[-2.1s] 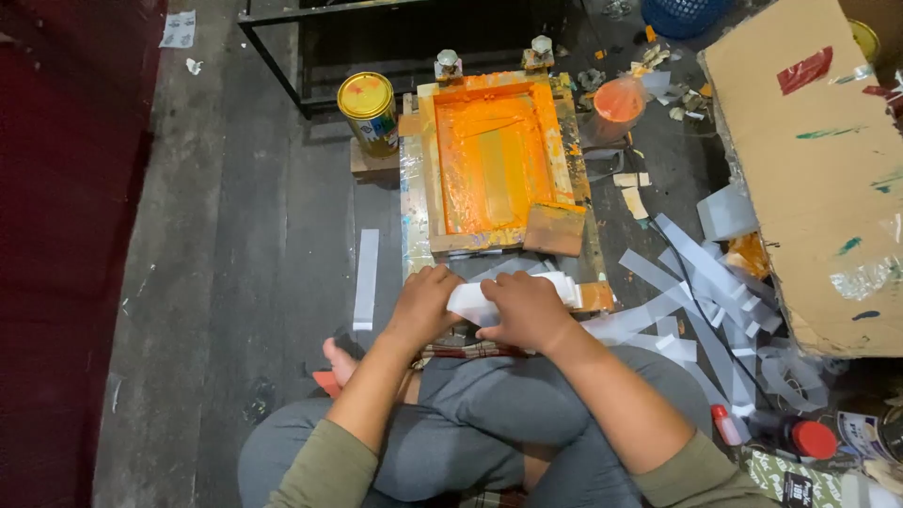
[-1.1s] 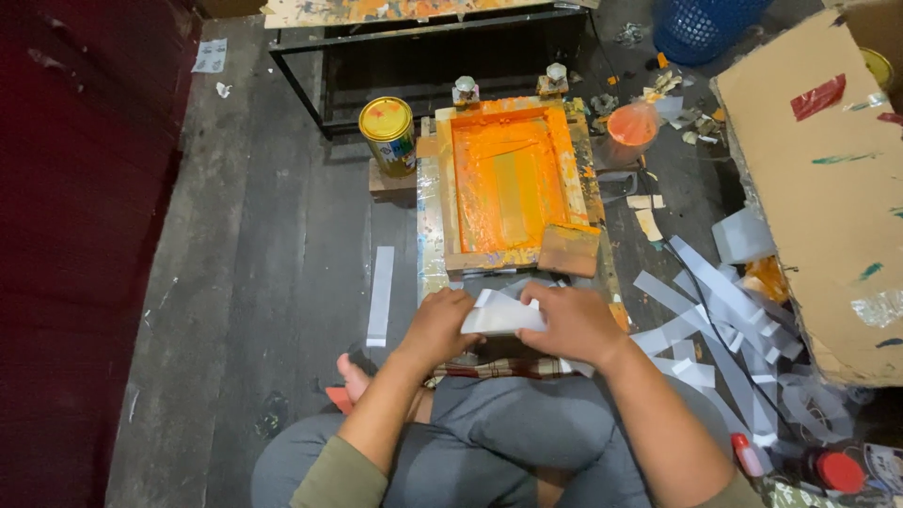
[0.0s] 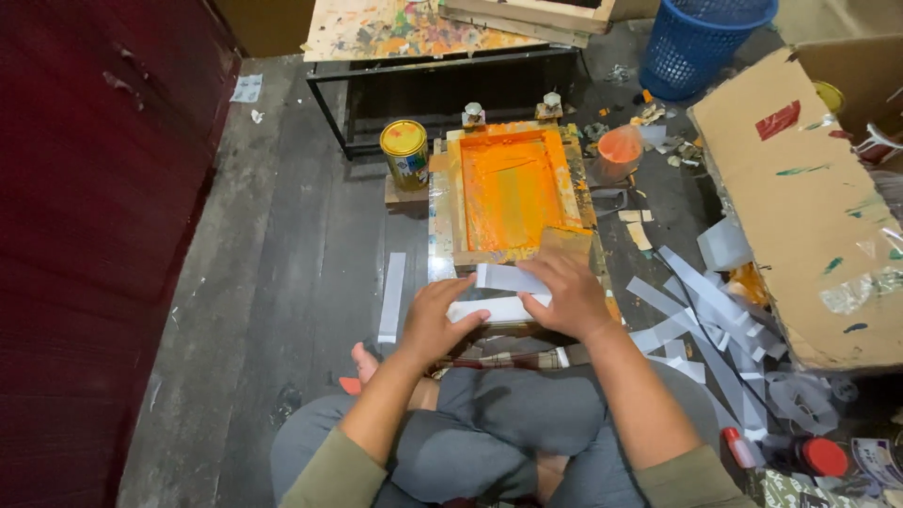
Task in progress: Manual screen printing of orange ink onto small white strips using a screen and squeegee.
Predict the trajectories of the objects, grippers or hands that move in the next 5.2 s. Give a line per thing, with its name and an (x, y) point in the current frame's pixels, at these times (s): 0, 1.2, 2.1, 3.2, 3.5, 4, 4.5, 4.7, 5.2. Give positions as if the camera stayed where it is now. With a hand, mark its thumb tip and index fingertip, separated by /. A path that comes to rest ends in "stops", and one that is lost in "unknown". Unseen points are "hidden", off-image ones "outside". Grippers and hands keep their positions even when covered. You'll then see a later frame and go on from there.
stack of white strips: (497, 309) (507, 263) stops
translucent white strip: (511, 279) (481, 285) (485, 275) (519, 298) (514, 292) (489, 281) (460, 272) stops
left hand: (487, 319)/(476, 278) (428, 287)/(424, 279) (424, 284)/(418, 279) (464, 307)/(459, 293) (451, 298)/(446, 286) (430, 286)/(427, 278) (404, 276)/(398, 269) stops
right hand: (521, 295)/(516, 265) (514, 298)/(513, 260) (510, 285)/(508, 281) (476, 300)/(469, 287) (482, 289)/(477, 278) (500, 275)/(493, 267) (510, 268)/(507, 257) (520, 261)/(513, 255) (521, 262)/(517, 254)

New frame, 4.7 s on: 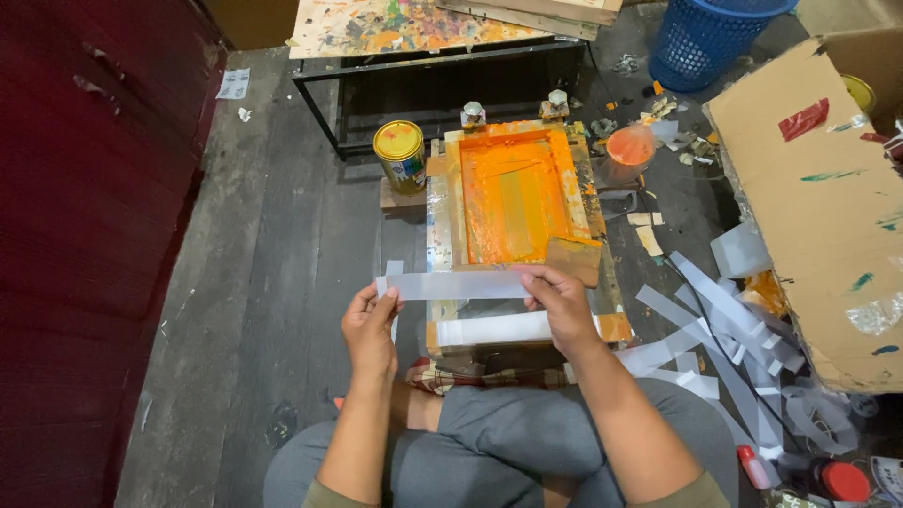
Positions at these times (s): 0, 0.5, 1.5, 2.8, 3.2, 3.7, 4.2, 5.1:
translucent white strip: (456, 285) (459, 285) (429, 322) (463, 284) (465, 282) (465, 281) (466, 280) (474, 279)
left hand: (394, 292)/(386, 285) (395, 291)/(389, 285) (474, 320)/(469, 301) (394, 291)/(388, 286) (399, 291)/(391, 283) (396, 292)/(391, 288) (398, 295)/(390, 293) (409, 297)/(399, 281)
right hand: (523, 276)/(516, 268) (525, 277)/(520, 267) (476, 318)/(468, 306) (533, 277)/(528, 266) (533, 276)/(529, 263) (534, 278)/(530, 266) (537, 279)/(531, 266) (532, 277)/(540, 252)

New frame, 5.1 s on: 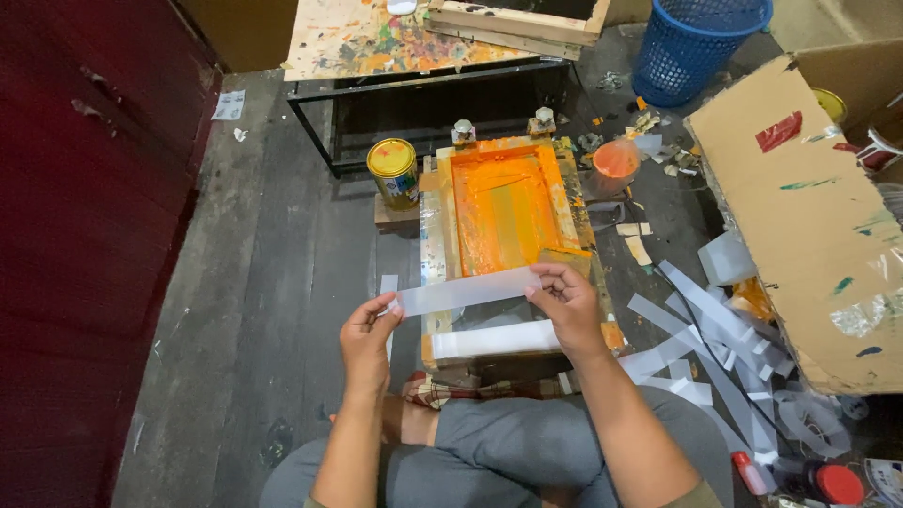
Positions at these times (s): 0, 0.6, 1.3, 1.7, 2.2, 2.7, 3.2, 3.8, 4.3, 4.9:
translucent white strip: (466, 292) (479, 296) (519, 326) (528, 331) (514, 321) (481, 311) (450, 305) (444, 301) (423, 330) (423, 335)
left hand: (401, 312)/(390, 295) (411, 314)/(399, 300) (455, 336)/(443, 324) (463, 343)/(450, 333) (446, 332)/(436, 326) (410, 315)/(398, 313) (384, 305)/(366, 305) (385, 308)/(390, 292) (452, 329)/(449, 309) (470, 335)/(468, 318)
right hand: (523, 289)/(531, 265) (513, 308)/(508, 298) (466, 334)/(460, 307) (463, 337)/(456, 316) (477, 325)/(470, 308) (495, 311)/(489, 294) (500, 304)/(495, 287) (511, 295)/(504, 281) (482, 325)/(474, 309) (473, 337)/(462, 320)

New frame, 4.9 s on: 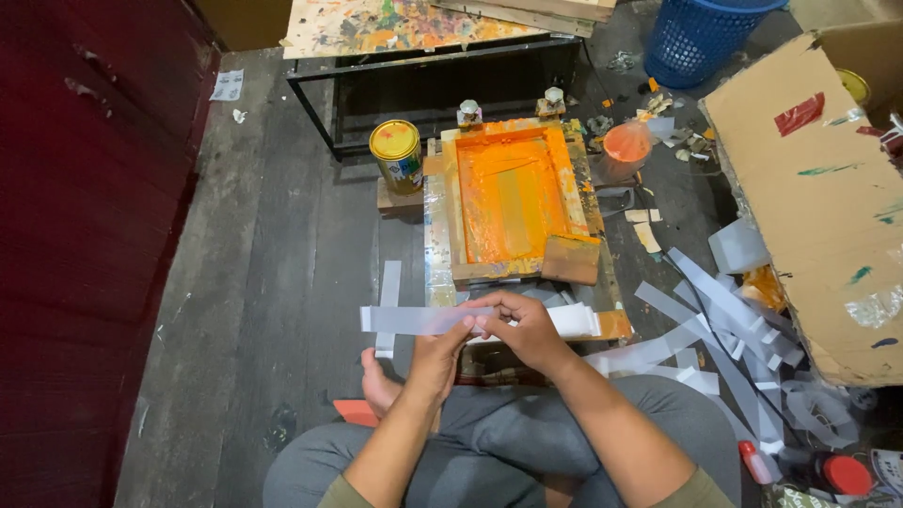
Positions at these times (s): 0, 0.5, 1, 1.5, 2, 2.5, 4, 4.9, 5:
translucent white strip: (427, 320) (431, 312) (444, 299) (461, 288) (466, 285) (467, 286) (490, 283) (518, 295) (521, 296)
left hand: (475, 321)/(472, 303) (460, 311)/(455, 304) (426, 297)/(421, 284) (398, 288)/(390, 279) (405, 288)/(396, 280) (407, 289)/(397, 280) (429, 301)/(421, 290) (469, 349)/(478, 322) (479, 353)/(487, 328)
right hand: (477, 322)/(467, 305) (492, 309)/(484, 294) (509, 297)/(503, 281) (523, 288)/(520, 273) (526, 278)/(523, 276) (520, 284)/(519, 281) (536, 266)/(538, 259) (552, 254)/(554, 254) (548, 250)/(551, 250)

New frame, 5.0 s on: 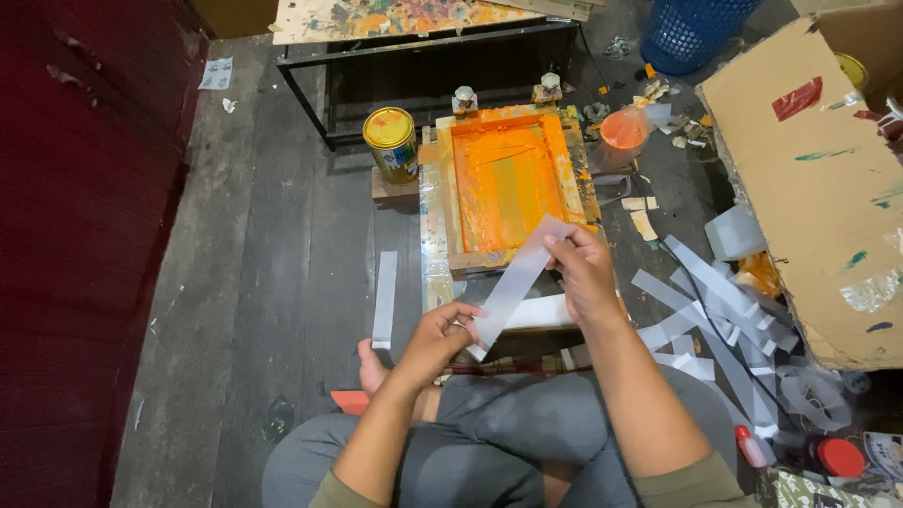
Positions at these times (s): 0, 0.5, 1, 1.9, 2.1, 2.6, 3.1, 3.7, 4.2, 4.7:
translucent white strip: (518, 282) (510, 279) (507, 274) (495, 298) (496, 307) (501, 312) (502, 310) (504, 315) (508, 257) (497, 246)
wooden squeegee: (583, 230) (583, 230) (583, 230) (583, 230) (548, 223) (541, 221) (538, 223) (542, 213) (607, 108) (659, 84)
wooden printing screen with orange ink: (509, 186) (509, 186) (509, 186) (509, 186) (509, 186) (509, 186) (509, 186) (502, 174) (506, 149) (507, 150)
left hand: (476, 340)/(484, 314) (486, 345)/(492, 321) (486, 344)/(493, 325) (482, 344)/(490, 323) (480, 346)/(488, 325) (482, 353)/(491, 334) (483, 354)/(492, 334) (485, 357)/(495, 340) (499, 291)/(501, 273) (494, 253)/(488, 257)
right hand: (545, 236)/(547, 235) (527, 222)/(524, 218) (528, 213)/(521, 212) (534, 264)/(530, 211) (551, 270)/(543, 222) (547, 263)/(535, 229) (536, 265)/(534, 232) (532, 246)/(528, 225) (526, 210)/(535, 184) (522, 215)/(533, 190)

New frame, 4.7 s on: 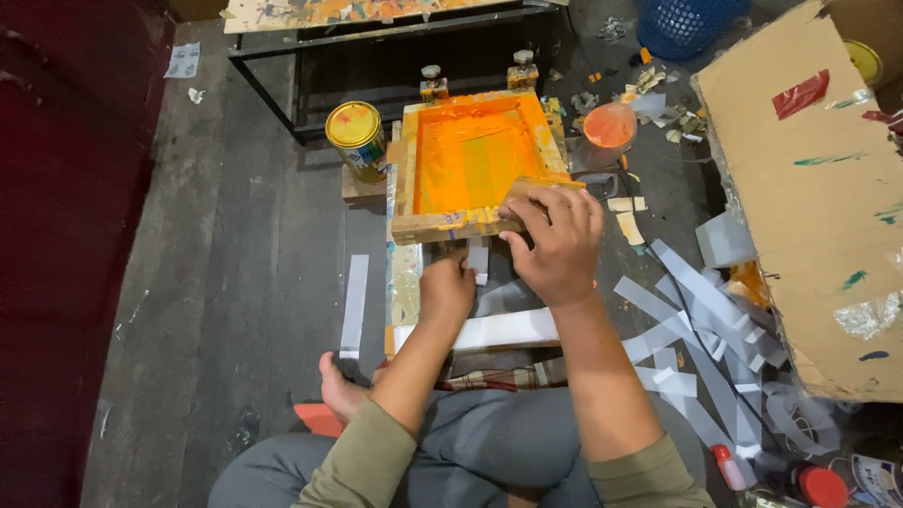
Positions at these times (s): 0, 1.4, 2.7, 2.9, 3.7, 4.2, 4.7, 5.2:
wooden squeegee: (539, 192) (538, 200) (510, 218) (483, 200) (473, 247) (472, 199) (473, 226) (469, 206)
wooden printing screen with orange ink: (477, 162) (478, 169) (475, 188) stops
left hand: (474, 266)/(468, 269) (502, 261)/(480, 274) (448, 315)/(432, 275) (448, 316)/(434, 276) (440, 316)/(429, 276) stops
right hand: (498, 230)/(508, 205) (505, 238)/(508, 209) (523, 229)/(515, 220) (500, 212)/(483, 199) (492, 253)/(475, 240) (489, 210)/(473, 193) (494, 236)/(476, 213) (491, 216)/(476, 202)

